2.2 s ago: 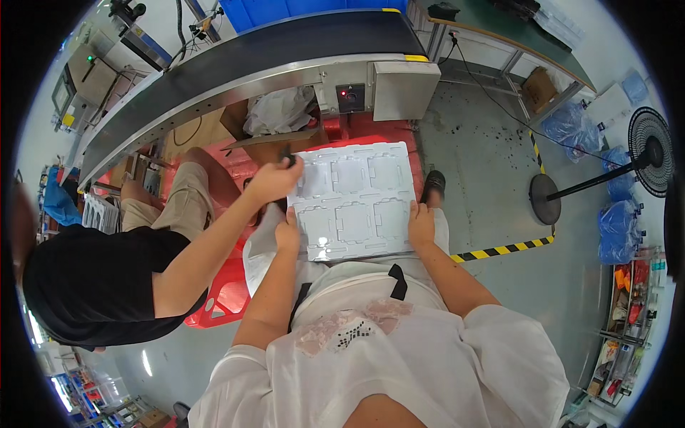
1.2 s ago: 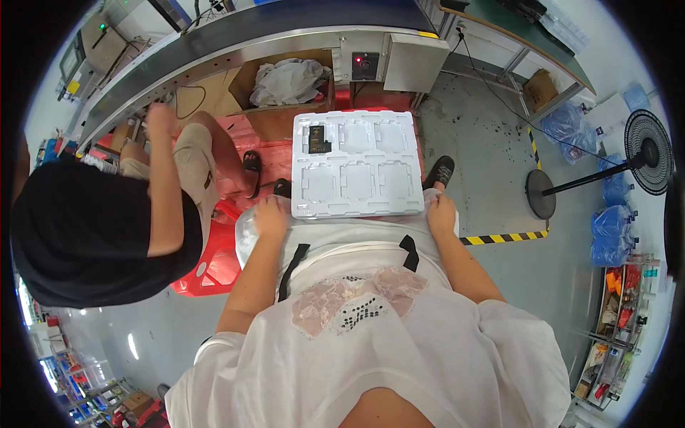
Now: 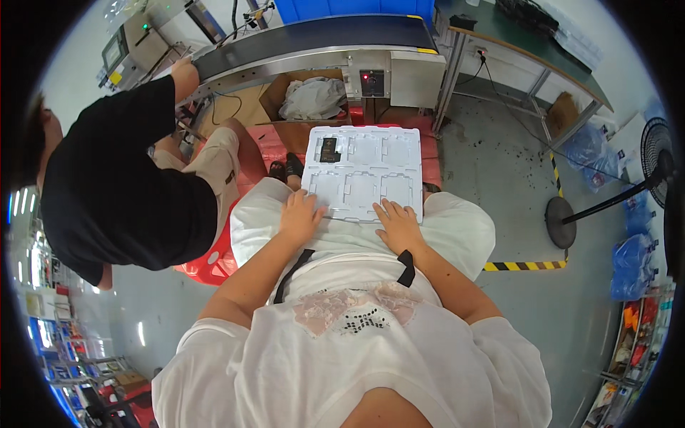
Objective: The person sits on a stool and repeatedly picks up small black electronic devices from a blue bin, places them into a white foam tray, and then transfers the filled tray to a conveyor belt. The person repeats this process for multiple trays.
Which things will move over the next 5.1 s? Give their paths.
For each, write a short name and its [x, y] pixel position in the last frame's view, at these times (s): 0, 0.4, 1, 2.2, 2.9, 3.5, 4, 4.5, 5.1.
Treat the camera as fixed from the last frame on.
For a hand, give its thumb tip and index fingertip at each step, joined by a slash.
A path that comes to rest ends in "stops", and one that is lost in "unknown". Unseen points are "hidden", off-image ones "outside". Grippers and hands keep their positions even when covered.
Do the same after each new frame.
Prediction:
black L-shaped battery: hidden hidden hidden [287, 32] [338, 20] [400, 152] [398, 158] [399, 155] [396, 149]
black L-shaped battery: hidden hidden hidden [223, 49] [223, 49] [289, 86] [369, 142] [369, 158] [372, 156]
left hand: [322, 211]/[314, 197] [328, 178]/[314, 165] [306, 164]/[310, 181] [316, 162]/[316, 174] [285, 67]/[271, 55] [303, 27]/[286, 28] [360, 150]/[365, 111] [352, 170]/[362, 151] [360, 173]/[363, 154]
right hand: [379, 231]/[377, 205] [418, 195]/[429, 189] [419, 186]/[427, 194] [417, 165]/[441, 163] [343, 20]/[350, 13] [407, 156]/[417, 168] [400, 168]/[418, 176] [400, 165]/[419, 174] [322, 30]/[318, 15]

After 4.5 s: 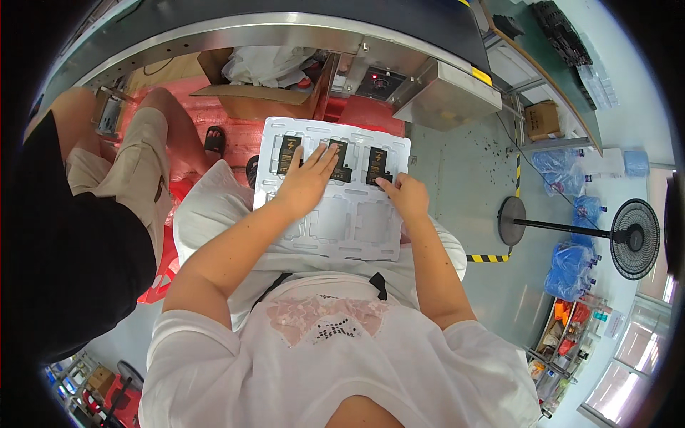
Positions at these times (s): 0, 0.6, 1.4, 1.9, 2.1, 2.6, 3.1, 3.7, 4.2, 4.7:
white six-slot tray: hidden hidden hidden hidden hidden [69, 107] [69, 107] [69, 107] [189, 52] [242, 115]
black L-shaped battery: hidden hidden [352, 150] [333, 217] stops
black L-shaped battery: hidden hidden hidden hidden [297, 172] [287, 212] [291, 213] [284, 212] stops
black L-shaped battery: hidden hidden hidden hidden hidden hidden hidden outside [377, 230] [373, 217]
left hand: [318, 180]/[334, 157] [329, 187]/[335, 163] outside [322, 7]/outside [293, 190]/[299, 132] [281, 230]/[296, 205] [281, 238]/[301, 211] [140, 123]/[181, 106] [171, 62]/[179, 52] [213, 163]/[221, 135]
right hand: [378, 181]/[398, 193] outside [364, 171]/[385, 174] [350, 224]/[353, 237] [346, 230]/[358, 239] [382, 158]/[384, 157] outside outside [385, 239]/[386, 256] [376, 228]/[387, 239]

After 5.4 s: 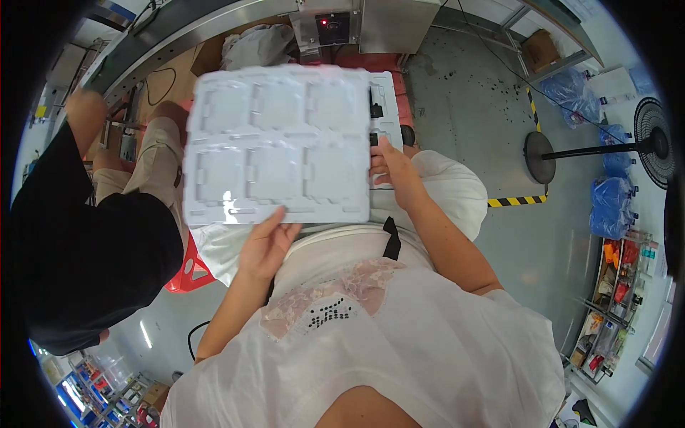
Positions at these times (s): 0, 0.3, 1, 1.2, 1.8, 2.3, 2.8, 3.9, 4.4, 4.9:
white six-slot tray: [278, 143] [328, 124] [332, 131] [337, 132] [325, 132] stops
black L-shaped battery: hidden hidden hidden hidden outside outside [330, 112] [332, 108] [333, 108] [320, 99]
black L-shaped battery: hidden hidden hidden hidden outside outside outside [283, 111] stops
left hand: [274, 209]/[283, 200] [310, 190]/[313, 200] [268, 162]/[268, 171] [272, 166]/[271, 174] [249, 115]/[238, 103] outside outside [285, 129]/[288, 101] [334, 135]/[333, 112] [285, 45]/[282, 17]
right hand: [370, 151]/[370, 156] [385, 140]/[391, 139] [402, 138]/[408, 150] [408, 144]/[412, 158] outside outside [338, 117]/[356, 132] [349, 113]/[347, 109] outside outside

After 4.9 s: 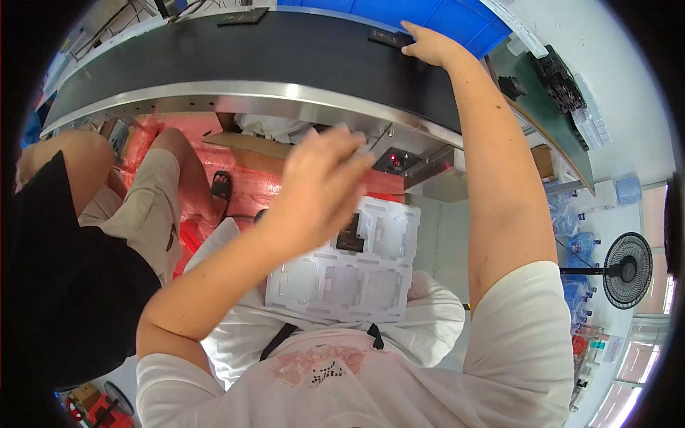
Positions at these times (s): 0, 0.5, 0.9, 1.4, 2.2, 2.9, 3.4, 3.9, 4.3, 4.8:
white six-slot tray: [342, 258] [342, 258] [342, 258] [342, 258] [342, 258] [347, 250] [383, 259] [378, 255] [362, 252] [340, 249]
black L-shaped battery: [390, 39] [409, 155] [394, 241] [393, 241] [401, 245] stops
black L-shaped battery: [243, 17] [294, 102] [335, 175] [300, 280] stops
left hand: [356, 190]/[369, 157] [304, 20]/[276, 9] [322, 200]/[330, 142] [293, 295]/[301, 262] [293, 291]/[298, 267] [376, 310]/[394, 274] [389, 308]/[402, 275] [395, 310]/[405, 276] [390, 315]/[400, 279] [379, 327]/[389, 291]
right hand: [401, 50]/[402, 24] [424, 167]/[445, 176] [387, 245]/[396, 258] [389, 240]/[400, 243] [390, 262]/[399, 250] [402, 257]/[398, 255] [371, 258]/[377, 237] [364, 255]/[362, 235] [345, 260]/[338, 241] [465, 68]/[477, 43]

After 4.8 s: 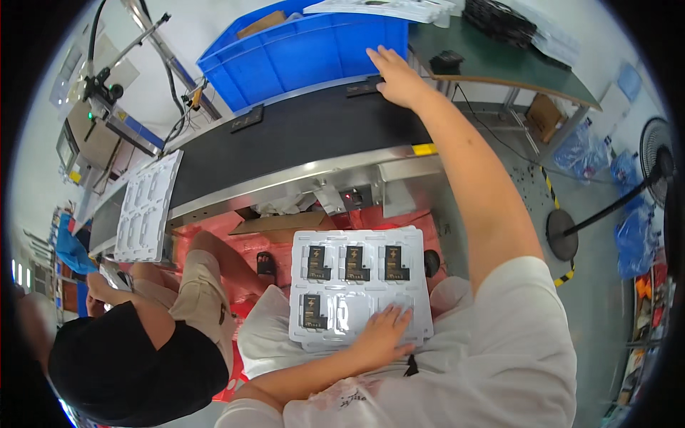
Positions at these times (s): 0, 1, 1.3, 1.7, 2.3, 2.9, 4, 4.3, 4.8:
white six-slot tray: [147, 208] [147, 208] [147, 208] [147, 208] [147, 208] [367, 147] [534, 308] [534, 295] [411, 325]
black L-shaped battery: [364, 88] [400, 315] [397, 309] [396, 309] [398, 315] [398, 315] [399, 303] [403, 301] hidden
black L-shaped battery: [247, 119] [354, 182] [366, 313] [364, 309] [369, 304] [379, 310] [364, 308] [364, 308] hidden
left hand: [408, 347]/[409, 310] [352, 210]/[331, 151] [358, 328]/[364, 292] [360, 326]/[370, 297] [309, 304]/[304, 302] [376, 322]/[371, 299] [415, 309]/[417, 293] [401, 311]/[410, 296] [295, 299]/[286, 288]
right hand: [378, 81]/[373, 53] [401, 322]/[412, 320] [402, 321]/[410, 304] [417, 321]/[405, 309] [406, 261]/[413, 239] [417, 150]/[426, 148] [593, 285]/[586, 274] [596, 306]/[587, 300] [547, 326]/[541, 301]

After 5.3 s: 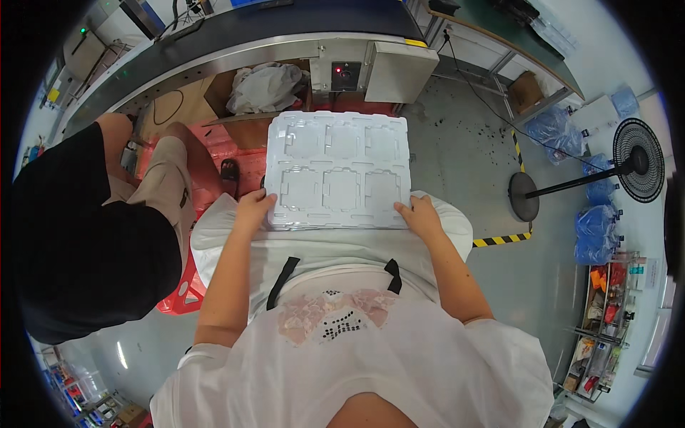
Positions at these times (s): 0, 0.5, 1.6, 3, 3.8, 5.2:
white six-slot tray: [338, 170] [334, 178] [334, 163] [331, 173] [333, 172] [325, 159]
black L-shaped battery: hidden [324, 0] [349, 136] [334, 148] [335, 148] [326, 135]
black L-shaped battery: hidden [224, 17] [301, 26] [292, 147] stops
black L-shaped battery: hidden hidden hidden hidden [292, 1] [379, 107]
black L-shaped battery: hidden hidden hidden hidden [201, 25] [284, 65]
left hand: [271, 193]/[272, 195] [267, 214]/[265, 208] [307, 42]/[286, 4] [279, 174]/[271, 173] [278, 173]/[273, 173] [286, 78]/[265, 31]
right hand: [399, 202]/[409, 200] [408, 183]/[416, 194] [348, 139]/[363, 152] [350, 163]/[339, 139] [344, 167]/[339, 138] [382, 109]/[399, 123]

